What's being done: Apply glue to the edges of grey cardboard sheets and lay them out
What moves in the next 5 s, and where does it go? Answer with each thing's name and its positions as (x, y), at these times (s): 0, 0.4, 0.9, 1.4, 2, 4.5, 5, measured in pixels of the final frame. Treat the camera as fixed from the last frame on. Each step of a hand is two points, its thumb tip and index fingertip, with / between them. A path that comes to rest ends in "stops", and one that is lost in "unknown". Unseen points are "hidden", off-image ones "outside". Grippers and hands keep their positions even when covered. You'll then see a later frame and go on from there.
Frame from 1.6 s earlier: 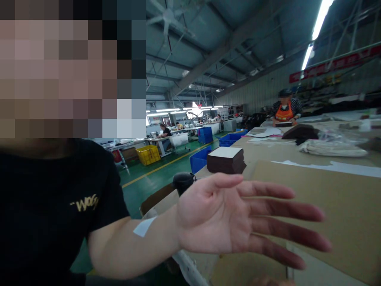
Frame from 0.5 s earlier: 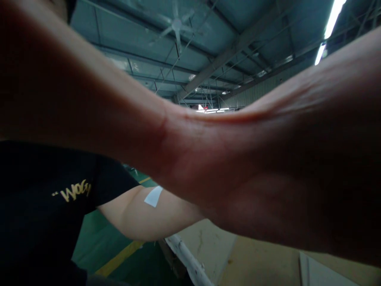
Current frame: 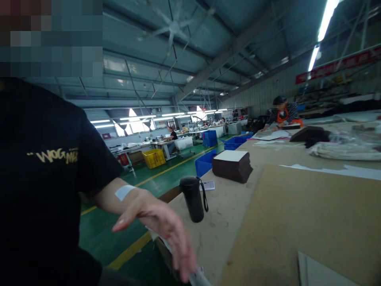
grey cardboard sheet: (324, 275) outside outside outside outside (343, 284) outside
stack of grey cardboard sheets: (324, 276) outside outside outside outside outside outside
left hand: (180, 217)/(188, 203) outside outside outside outside/(329, 285) unknown

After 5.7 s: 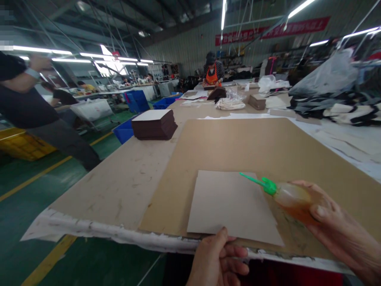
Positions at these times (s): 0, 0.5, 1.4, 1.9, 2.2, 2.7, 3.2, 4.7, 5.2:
glue bottle with green nozzle: (296, 202) (253, 204) (231, 208) (228, 208) (230, 209) (230, 198) (230, 197) (233, 172) (254, 170)
left hand: (223, 225)/(235, 237) (221, 221)/(244, 238) (222, 219)/(245, 234) (225, 214)/(243, 234) (225, 216)/(244, 236) (223, 213)/(245, 250) (222, 216)/(242, 250) (224, 216)/(245, 251) (225, 216)/(243, 250)
right hand: (310, 203)/(294, 186) (251, 207)/(248, 189) (226, 212)/(222, 198) (228, 216)/(218, 204) (229, 216)/(219, 203) (228, 201)/(221, 189) (226, 201)/(221, 191) (229, 175)/(230, 168) (247, 172)/(248, 166)

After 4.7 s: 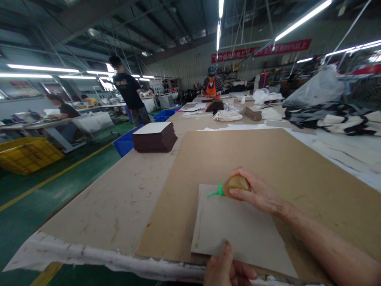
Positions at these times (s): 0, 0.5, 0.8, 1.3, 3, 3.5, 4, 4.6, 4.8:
glue bottle with green nozzle: (236, 188) (256, 185) (283, 190) (265, 189) (259, 188) (303, 196) (330, 217) (361, 249) (361, 251)
right hand: (232, 191)/(232, 182) (249, 187)/(250, 180) (276, 191)/(275, 184) (258, 191)/(257, 183) (254, 190)/(254, 183) (298, 196)/(296, 187) (325, 220)/(316, 207) (354, 254)/(338, 229) (360, 259)/(342, 232)

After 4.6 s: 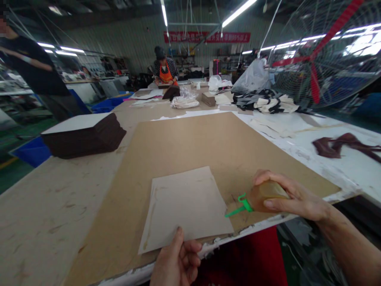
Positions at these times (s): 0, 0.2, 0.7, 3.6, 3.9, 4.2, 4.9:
grey cardboard sheet: (183, 207) (183, 208) (183, 208) (66, 180) stops
grey cardboard sheet: hidden hidden hidden (187, 198) (174, 190) (150, 161) (177, 192)
glue bottle with green nozzle: (267, 196) (267, 198) (275, 206) (261, 189) (267, 187) (259, 187) (244, 185)
left hand: (189, 227)/(193, 244) (189, 229)/(194, 244) (189, 229)/(193, 243) (163, 218)/(155, 179) (141, 179)/(134, 174) (133, 185)/(125, 181) unknown
right hand: (263, 202)/(256, 187) (266, 204)/(258, 188) (274, 213)/(265, 195) (259, 183)/(255, 175) (267, 184)/(260, 174) (257, 179)/(246, 173) unknown

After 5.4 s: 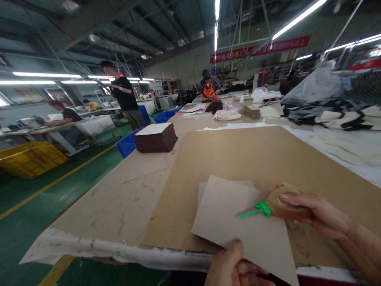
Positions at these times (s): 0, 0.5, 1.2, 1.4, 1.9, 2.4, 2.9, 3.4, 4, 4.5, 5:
grey cardboard sheet: (244, 224) (239, 218) (235, 220) (234, 221) (241, 221) (240, 224) (239, 224) (236, 223) (241, 226) (238, 224) (237, 225)
glue bottle with green nozzle: (288, 203) (262, 193) (239, 225) (240, 230) (232, 195) (230, 188) (242, 183) (281, 186) (226, 182) (241, 180) (257, 181)
left hand: (237, 238)/(261, 260) (241, 238)/(260, 251) (242, 236)/(262, 242) (248, 231)/(265, 243) (242, 240)/(263, 255) (241, 240)/(265, 258) (240, 238)/(264, 256) (241, 238)/(262, 254) (243, 237)/(263, 256) (240, 240)/(267, 261) (241, 238)/(261, 254)
right hand: (279, 195)/(271, 192) (258, 189)/(255, 185) (235, 230)/(228, 215) (235, 236)/(228, 220) (226, 197)/(227, 187) (224, 191)/(226, 184) (235, 185)/(237, 179) (273, 186)/(273, 181) (220, 185)/(222, 178) (234, 184)/(235, 176) (250, 184)/(252, 179)

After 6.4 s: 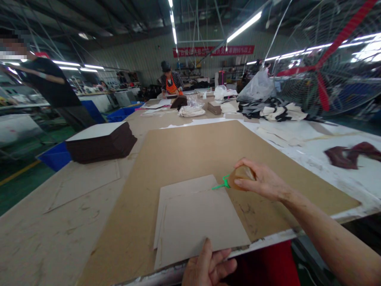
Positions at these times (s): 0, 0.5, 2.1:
glue bottle with green nozzle: (242, 178) (266, 190) (301, 223)
left hand: (208, 237)/(221, 246) (211, 238)/(222, 246) (216, 240)/(219, 247)
right hand: (236, 180)/(236, 173) (259, 193)/(256, 182) (301, 232)/(286, 209)

